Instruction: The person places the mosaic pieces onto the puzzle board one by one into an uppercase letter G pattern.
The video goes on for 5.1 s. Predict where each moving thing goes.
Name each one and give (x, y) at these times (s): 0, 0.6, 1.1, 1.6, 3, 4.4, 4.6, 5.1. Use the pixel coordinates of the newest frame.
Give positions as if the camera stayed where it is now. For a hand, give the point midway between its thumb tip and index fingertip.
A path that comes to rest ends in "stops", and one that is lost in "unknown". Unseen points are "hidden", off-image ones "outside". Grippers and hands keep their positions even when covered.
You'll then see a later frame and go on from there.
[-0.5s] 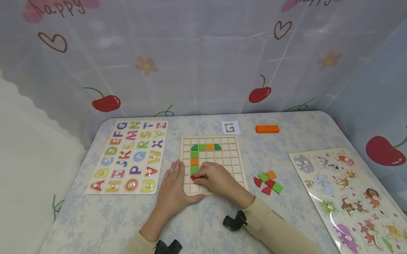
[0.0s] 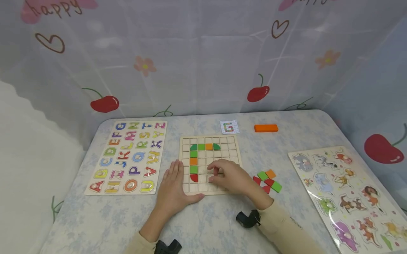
green square tile: (263, 176) (263, 176) (263, 176) (249, 171) (202, 178) stops
right hand: (211, 176) (261, 174) (266, 177) (251, 170) (204, 179) (270, 173) (270, 175) (264, 172)

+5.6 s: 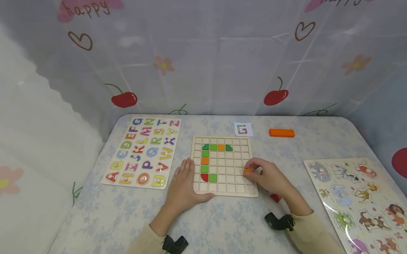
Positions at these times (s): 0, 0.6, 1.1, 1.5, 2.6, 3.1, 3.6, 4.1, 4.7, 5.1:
orange square tile: (248, 171) (227, 173) (221, 177) stops
red quarter-circle tile: (266, 186) (266, 186) (266, 186) (266, 186) (265, 183) (266, 181) (257, 176) (234, 178) (230, 178) (230, 178)
right hand: (247, 172) (225, 175) (221, 179) (221, 181) (266, 184) (266, 182) (257, 178) (233, 180) (231, 181) (238, 180)

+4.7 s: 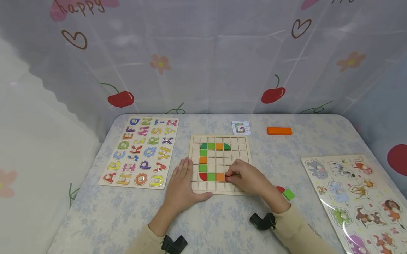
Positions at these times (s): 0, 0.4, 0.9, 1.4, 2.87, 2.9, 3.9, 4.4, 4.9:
green square tile: (289, 194) (289, 194) (289, 194) (289, 194) (236, 168) (235, 168) (228, 169) stops
right hand: (229, 180) (236, 179) (274, 180) (287, 194) (238, 168) (236, 168) (237, 168) (271, 181) (275, 187)

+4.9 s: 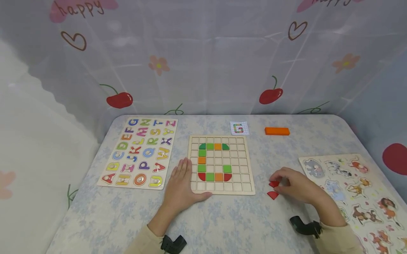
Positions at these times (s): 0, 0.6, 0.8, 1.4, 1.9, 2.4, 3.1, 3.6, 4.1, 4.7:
red quarter-circle tile: (274, 184) (270, 178) (267, 175) (241, 162) (227, 160) stops
red quarter-circle tile: (273, 195) (273, 195) (273, 195) (273, 195) (273, 195) (273, 195) (273, 195) (271, 186) stops
right hand: (273, 186) (270, 181) (268, 177) (243, 164) (227, 162) (228, 164) (264, 183) (270, 190) (272, 191) (269, 187)

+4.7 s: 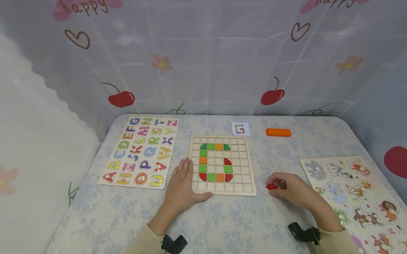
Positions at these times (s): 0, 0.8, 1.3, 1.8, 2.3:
red quarter-circle tile: (272, 186) (242, 164) (223, 161) (220, 161) (220, 162)
right hand: (270, 188) (241, 167) (222, 162) stops

